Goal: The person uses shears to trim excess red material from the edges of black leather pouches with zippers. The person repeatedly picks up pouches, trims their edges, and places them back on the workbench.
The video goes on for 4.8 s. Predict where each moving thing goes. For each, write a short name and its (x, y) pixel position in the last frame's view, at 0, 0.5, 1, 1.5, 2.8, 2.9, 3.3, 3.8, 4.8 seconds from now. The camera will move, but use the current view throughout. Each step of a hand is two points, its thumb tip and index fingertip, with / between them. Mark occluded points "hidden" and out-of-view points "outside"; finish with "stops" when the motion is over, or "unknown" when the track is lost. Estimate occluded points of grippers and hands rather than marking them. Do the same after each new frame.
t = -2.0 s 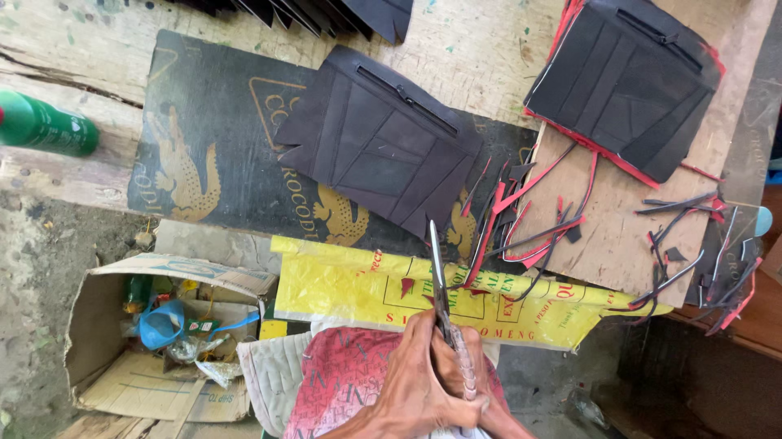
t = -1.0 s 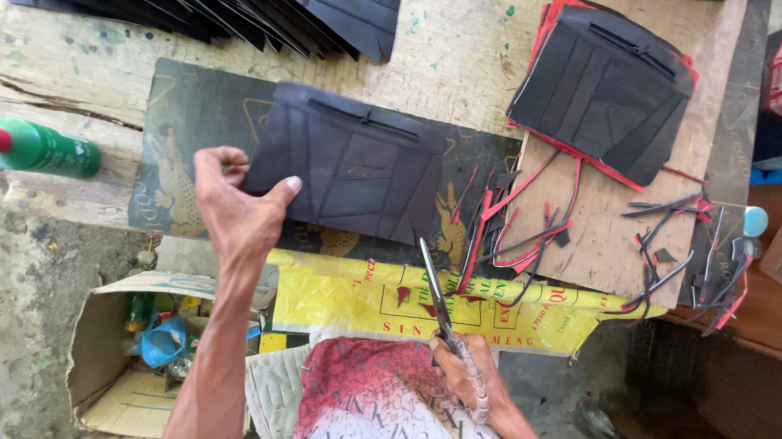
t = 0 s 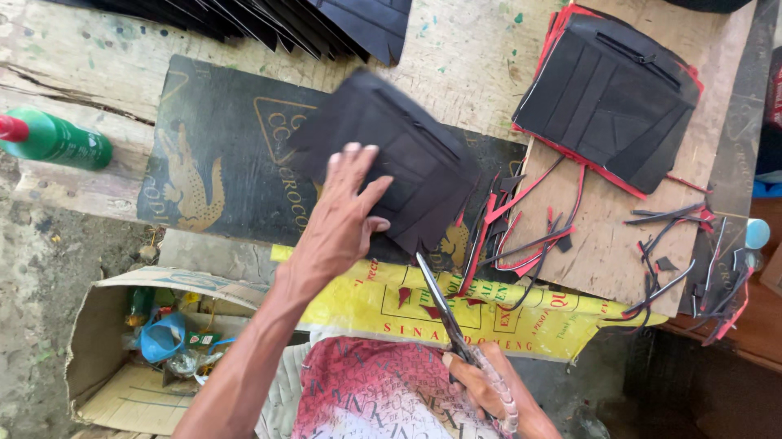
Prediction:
metal shears with wrapped handle: (451, 324) (449, 322) (449, 320) (448, 316) (505, 220) (508, 220) (490, 320) (453, 303) (454, 299)
black leather zipper pouch: (389, 161) (401, 157) (413, 165) (401, 148) (421, 168) (424, 169) (434, 146) (437, 145) (429, 147)
left hand: (385, 224)/(391, 174) (359, 153)/(313, 99) (422, 221)/(404, 190) (403, 205)/(386, 170) (421, 257)/(427, 222) (426, 254)/(430, 220) (444, 236)/(443, 195) (444, 232)/(441, 187) (444, 235)/(443, 195)
right hand: (444, 355)/(458, 379) (442, 353)/(453, 380) (440, 346)/(453, 373) (440, 343)/(457, 371) (465, 245)/(478, 266) (470, 244)/(479, 268) (468, 350)/(462, 331) (434, 333)/(437, 343) (434, 321)/(435, 335)

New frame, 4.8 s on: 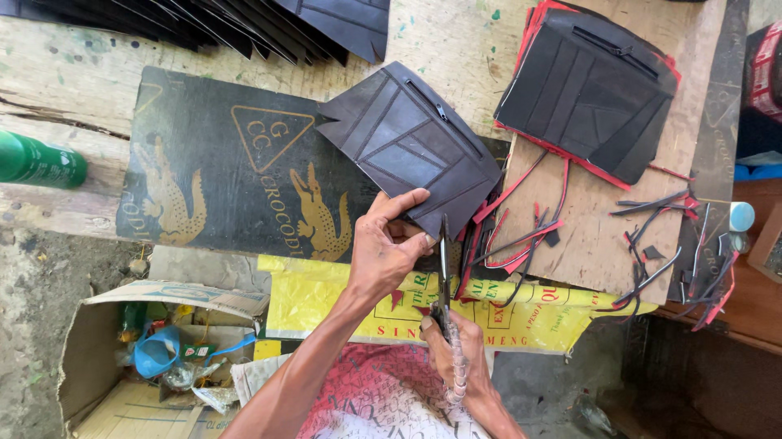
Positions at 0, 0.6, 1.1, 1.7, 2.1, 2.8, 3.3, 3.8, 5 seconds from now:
metal shears with wrapped handle: (445, 299) (444, 299) (443, 297) (440, 300) (448, 302) (502, 241) (512, 234) (529, 227) (506, 275)
black leather zipper pouch: (409, 149) (409, 148) (407, 147) (398, 145) (395, 145) (381, 168) (407, 243) (450, 316) (416, 352)
left hand: (430, 236)/(427, 195) (430, 235)/(425, 195) (430, 235)/(424, 195) (429, 233)/(419, 195) (431, 243)/(420, 198) (416, 242)/(408, 218) (443, 277)/(448, 211) (446, 279)/(452, 251) (436, 252)/(440, 242)
right hand: (426, 322)/(428, 336) (425, 322)/(428, 335) (426, 318)/(427, 338) (419, 317)/(423, 348) (421, 321)/(427, 346) (459, 263)/(456, 270) (483, 294)/(492, 287) (504, 270)/(504, 270) (467, 305)/(469, 319)

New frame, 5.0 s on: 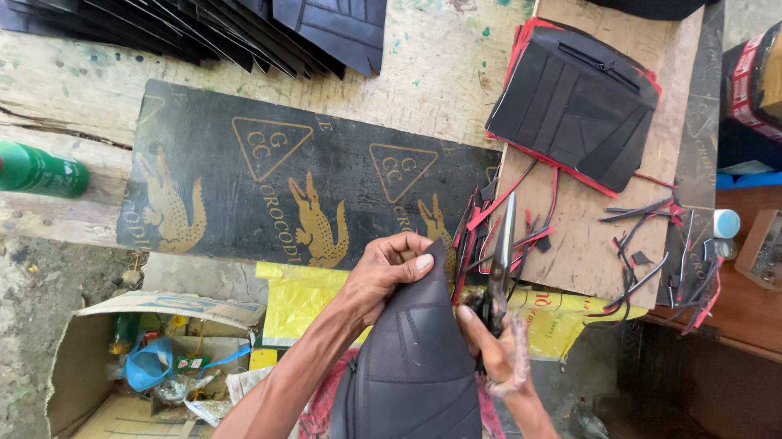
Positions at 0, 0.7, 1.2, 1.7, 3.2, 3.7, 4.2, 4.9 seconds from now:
metal shears with wrapped handle: (499, 283) (463, 310) (462, 311) (464, 317) (463, 303) hidden hidden (519, 307)
black leather zipper pouch: (413, 360) (412, 371) (413, 370) (412, 370) (417, 370) (428, 371) (435, 370) (452, 220)
left hand: (430, 261)/(434, 251) (435, 267)/(439, 251) (433, 264)/(436, 246) (430, 264)/(434, 250) (428, 253)/(426, 245) (434, 255)/(431, 248) (438, 255)/(436, 250) (407, 277)/(400, 274)
right hand: (462, 313)/(464, 327) (451, 341)/(435, 342) (442, 350)/(435, 344) (451, 350)/(456, 360) (459, 360)/(457, 362) (462, 361)/(461, 364) (465, 354)/(464, 358) (494, 327)/(490, 331)

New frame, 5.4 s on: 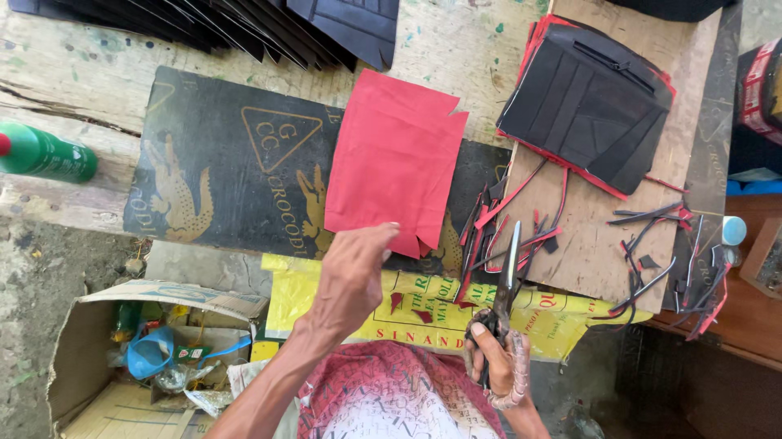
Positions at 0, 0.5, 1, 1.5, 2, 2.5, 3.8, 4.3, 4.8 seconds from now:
metal shears with wrapped handle: (503, 307) (493, 306) (482, 282) (477, 281) (479, 280) (529, 305) (565, 197) (562, 192) (574, 227)
black leather zipper pouch: (395, 162) (408, 186) (435, 164) (399, 151) (413, 151) (442, 99) (430, 206) (424, 214) (393, 8)
left hand: (380, 255)/(393, 228) (377, 230)/(345, 189) (355, 197)/(361, 173) (339, 174)/(293, 136) (392, 195)/(358, 168) (409, 98)/(407, 51) (504, 219)/(525, 196) (422, 203)/(395, 133) outside
right hand: (478, 326)/(472, 335) (470, 322)/(465, 334) (462, 307)/(461, 303) (456, 303)/(454, 304) (462, 306)/(461, 305) (510, 300)/(505, 292) (519, 227)/(517, 220) (518, 219)/(518, 213) (535, 238)/(529, 232)

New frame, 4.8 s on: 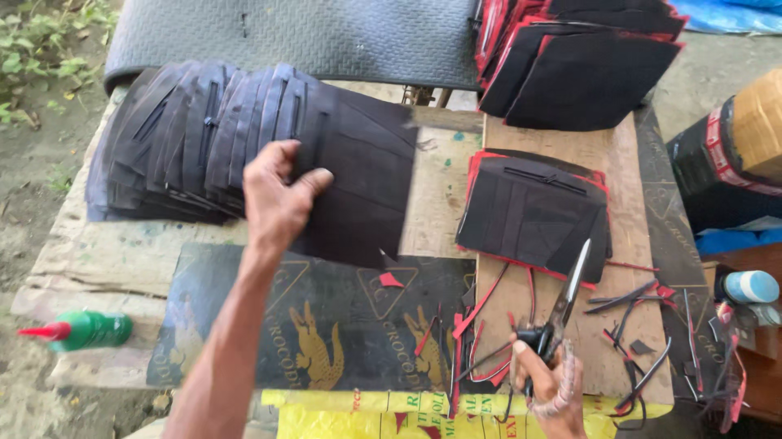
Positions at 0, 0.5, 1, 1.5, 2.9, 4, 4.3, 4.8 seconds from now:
metal shears with wrapped handle: (556, 327) (568, 333) (565, 327) (548, 338) (443, 332) (435, 420) stops
black leather zipper pouch: (352, 174) (324, 186) stops
black leather zipper pouch: (535, 217) (540, 213) (540, 226) (405, 289) (321, 320) (320, 326) stops
left hand: (331, 183)/(302, 152) (509, 192)/(520, 153) (523, 186)/(536, 169) (413, 342)/(392, 298) (369, 360)/(357, 327) (369, 358)/(368, 345) stops
right hand: (520, 345)/(514, 339) (529, 350)/(532, 365) (529, 343)/(530, 360) (512, 360)/(512, 368) (421, 362)/(431, 375) outside outside outside

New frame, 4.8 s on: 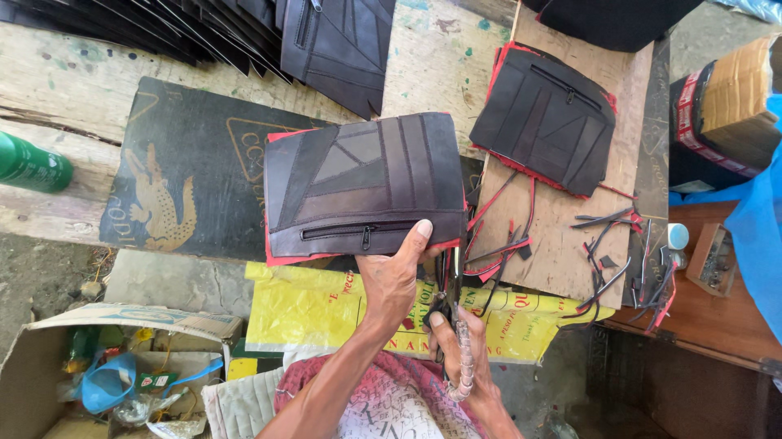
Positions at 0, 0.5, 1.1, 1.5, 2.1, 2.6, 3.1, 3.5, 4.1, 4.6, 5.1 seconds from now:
metal shears with wrapped handle: (453, 295) (453, 297) (455, 301) (453, 302) (454, 304) (449, 305) (458, 307) (459, 314) (455, 318) (462, 333) (467, 338)
black leather zipper pouch: (365, 189) (367, 190) (371, 194) (369, 194) (373, 197) (364, 200) (374, 218) (377, 225) (370, 230) (379, 250) (381, 248)
left hand: (424, 224)/(415, 209) (426, 228)/(416, 215) (427, 230)/(415, 214) (427, 229)/(415, 215) (430, 231)/(424, 223) (419, 236)/(410, 224) (428, 262)/(416, 249) (431, 267)/(421, 250) (417, 273)/(407, 256) (422, 301)/(422, 295) (403, 296)/(399, 275)
right hand: (437, 316)/(431, 329) (434, 318)/(430, 332) (438, 324)/(435, 338) (436, 326)/(432, 332) (439, 328)/(434, 343) (419, 332)/(428, 344) (440, 329)/(438, 342) (445, 333)/(443, 347) (434, 337)/(432, 351) (444, 332)/(435, 334) (447, 336)/(442, 360)

